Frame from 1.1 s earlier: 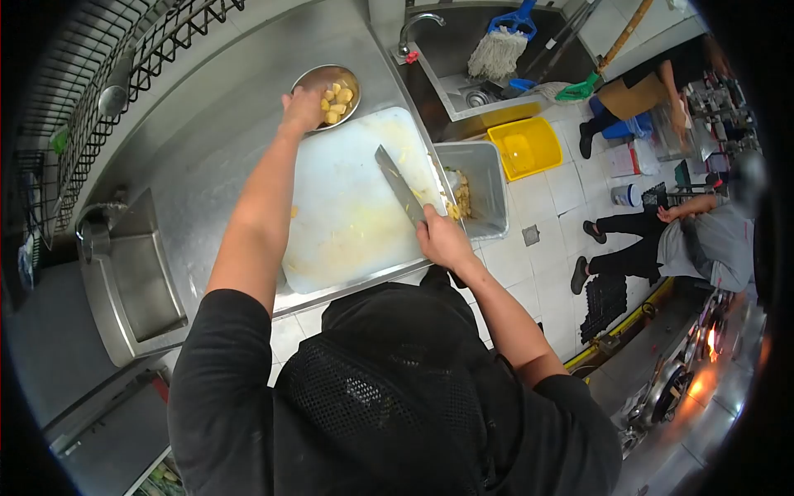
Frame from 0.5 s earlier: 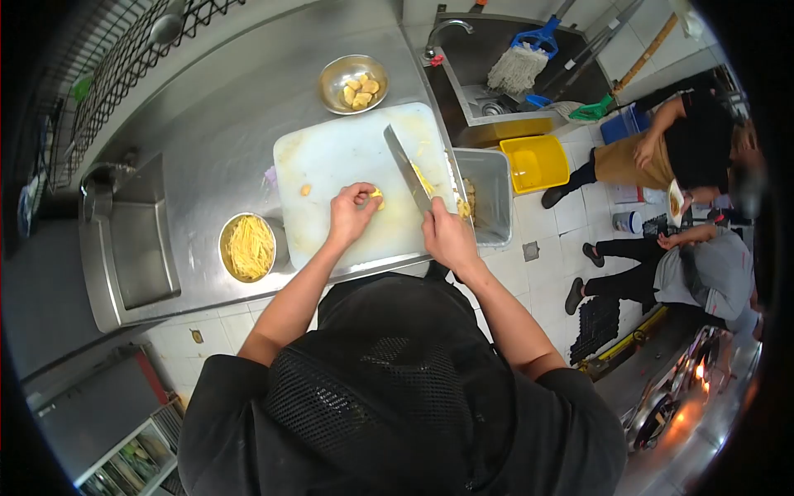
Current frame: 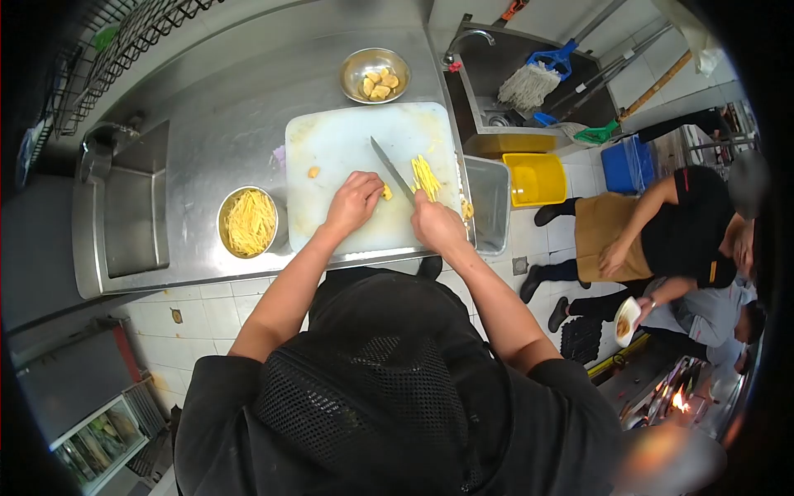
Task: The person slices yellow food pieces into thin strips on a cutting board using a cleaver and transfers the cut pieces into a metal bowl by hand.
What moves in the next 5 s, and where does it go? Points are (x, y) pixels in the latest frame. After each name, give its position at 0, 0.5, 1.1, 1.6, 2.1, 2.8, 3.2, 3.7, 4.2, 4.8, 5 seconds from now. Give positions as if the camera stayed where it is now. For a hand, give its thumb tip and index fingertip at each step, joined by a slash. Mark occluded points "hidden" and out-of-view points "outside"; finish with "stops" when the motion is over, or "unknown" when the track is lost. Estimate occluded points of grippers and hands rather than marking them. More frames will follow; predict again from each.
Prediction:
steel cleaver: (393, 170) (383, 170) (380, 167) (377, 166) (374, 162) (371, 166) (377, 173) (378, 175) (380, 177) (370, 165) (375, 169)
right hand: (422, 209)/(423, 203) (410, 211)/(410, 204) (409, 207)/(408, 200) (406, 207)/(404, 199) (403, 205)/(402, 194) (407, 206)/(405, 199) (408, 209)/(406, 200) unknown

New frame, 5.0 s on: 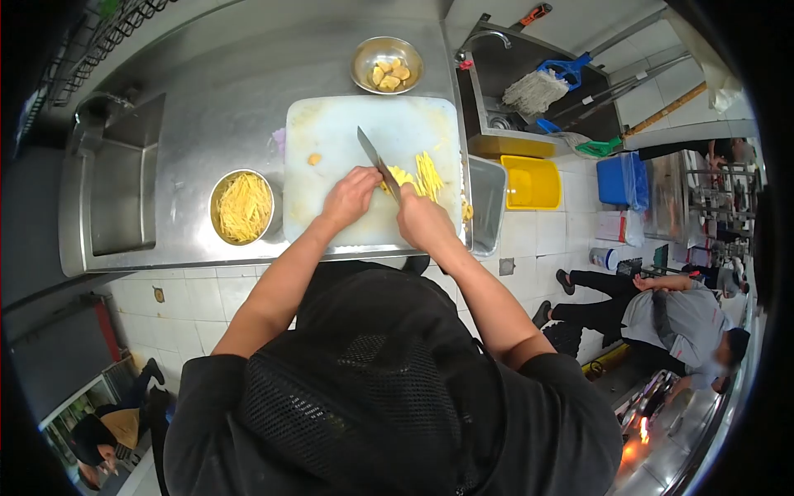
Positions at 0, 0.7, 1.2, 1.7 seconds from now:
steel cleaver: (380, 162) (371, 148) (367, 147) (387, 178)
right hand: (410, 206)/(410, 197) (398, 196)/(398, 186) (396, 193)/(395, 183) (413, 221)/(415, 211)

